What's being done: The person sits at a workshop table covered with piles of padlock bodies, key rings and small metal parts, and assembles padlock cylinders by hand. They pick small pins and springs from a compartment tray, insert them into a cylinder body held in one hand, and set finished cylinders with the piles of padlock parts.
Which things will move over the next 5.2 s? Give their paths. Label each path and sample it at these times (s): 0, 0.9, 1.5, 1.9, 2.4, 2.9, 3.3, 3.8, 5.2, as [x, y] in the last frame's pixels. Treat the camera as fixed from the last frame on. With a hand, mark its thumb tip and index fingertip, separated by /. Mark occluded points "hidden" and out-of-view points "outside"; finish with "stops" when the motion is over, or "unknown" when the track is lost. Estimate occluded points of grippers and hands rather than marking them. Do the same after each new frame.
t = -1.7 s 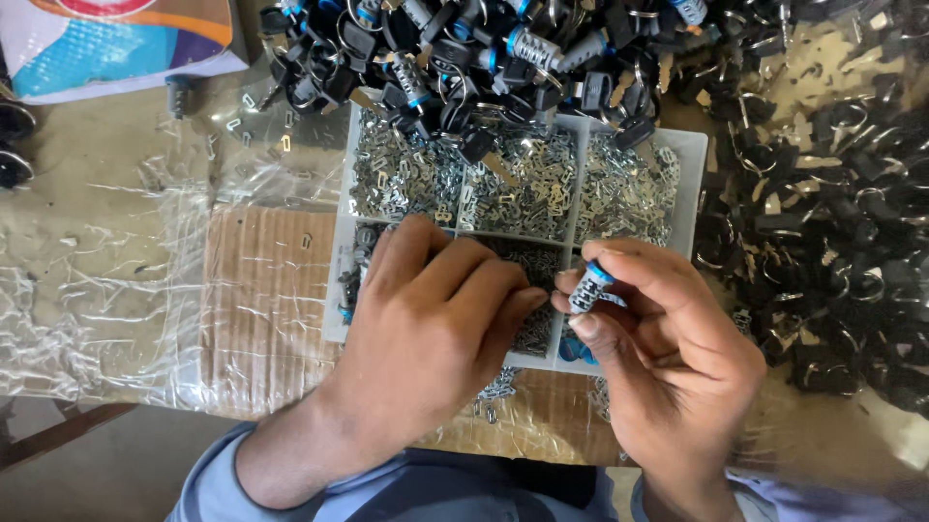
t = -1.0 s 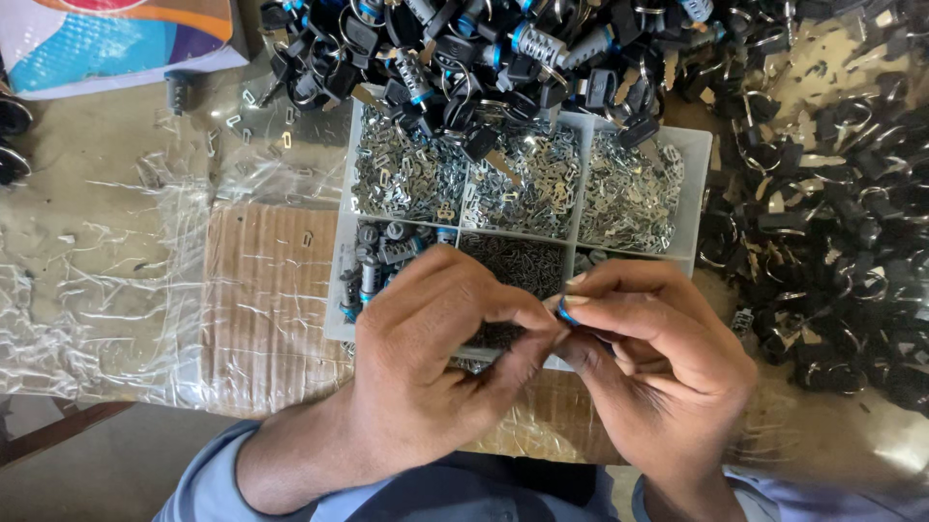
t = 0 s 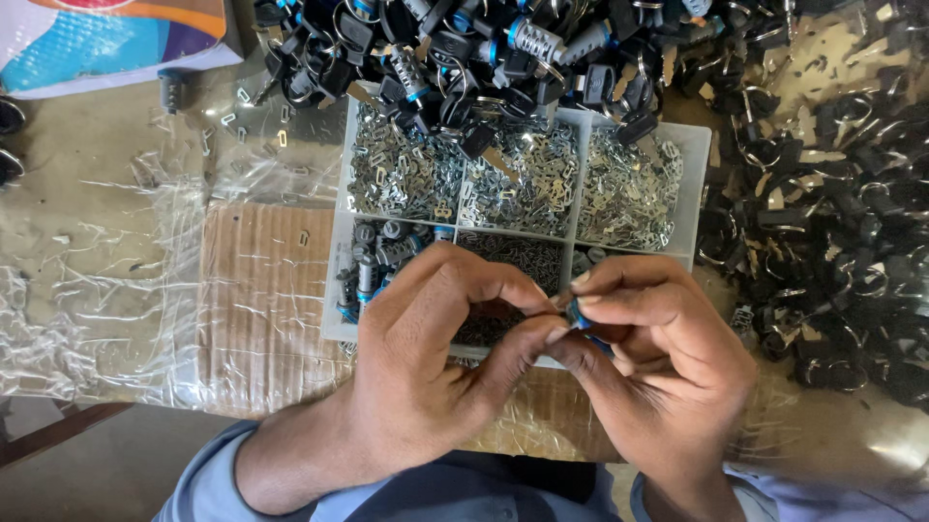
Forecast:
grey lock cylinder with blue cap: [572, 313] [574, 309] [574, 310] [578, 310] [622, 320] [602, 504] [620, 458] [802, 467] [497, 497]
black-headed keys on a ring: hidden hidden hidden hidden hidden hidden [709, 170] [692, 441] [678, 431]
left hand: [552, 321]/[521, 288] [551, 324]/[541, 306] [552, 328]/[541, 305] [540, 330]/[533, 306] [525, 314]/[513, 295] [797, 191]/[799, 184] [626, 316]/[674, 299] [620, 468]/[656, 441] [424, 444]/[403, 389]
right hand: [564, 330]/[593, 300] [565, 330]/[594, 298] [564, 333]/[592, 304] [569, 333]/[601, 298] [607, 365]/[658, 308] [600, 521]/[631, 489] [611, 483]/[644, 457] [759, 477]/[824, 470] outside/[509, 478]

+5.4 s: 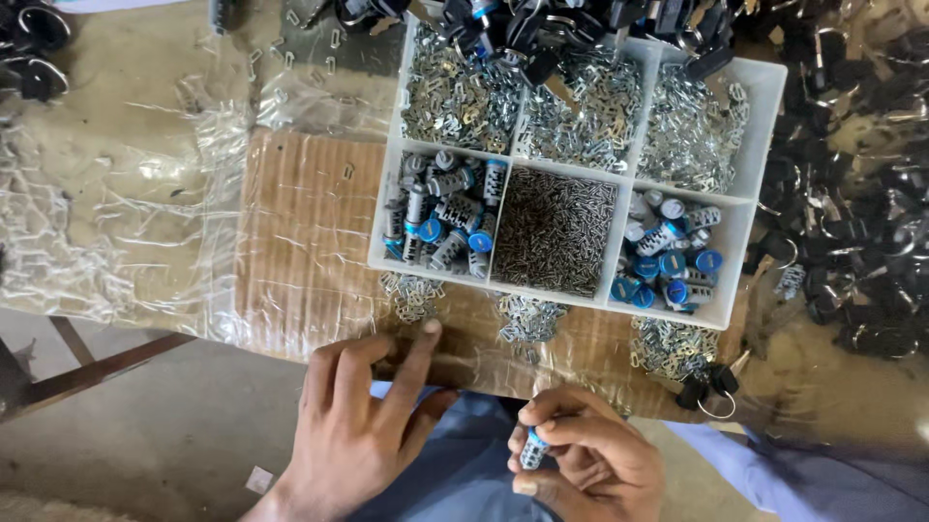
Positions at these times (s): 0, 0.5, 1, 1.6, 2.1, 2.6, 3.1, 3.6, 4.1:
grey lock cylinder with blue cap: [534, 448] [557, 445] [555, 439] [543, 449] [564, 452] [584, 451] [582, 465] [595, 456] [601, 459]
left hand: [439, 395]/[421, 333] [428, 395]/[413, 378] [428, 401]/[436, 380] [525, 457]/[532, 440] [487, 412]/[504, 391] [573, 457]/[574, 448] [572, 465]/[586, 428] [557, 437]/[559, 421] [554, 424]/[562, 412]
right hand: [519, 478]/[543, 428] [540, 471]/[571, 420] [540, 465]/[571, 408] [531, 477]/[552, 433] [544, 479]/[570, 429] [572, 482]/[595, 434] [565, 500]/[591, 457] [576, 479]/[611, 436] [582, 483]/[615, 438]

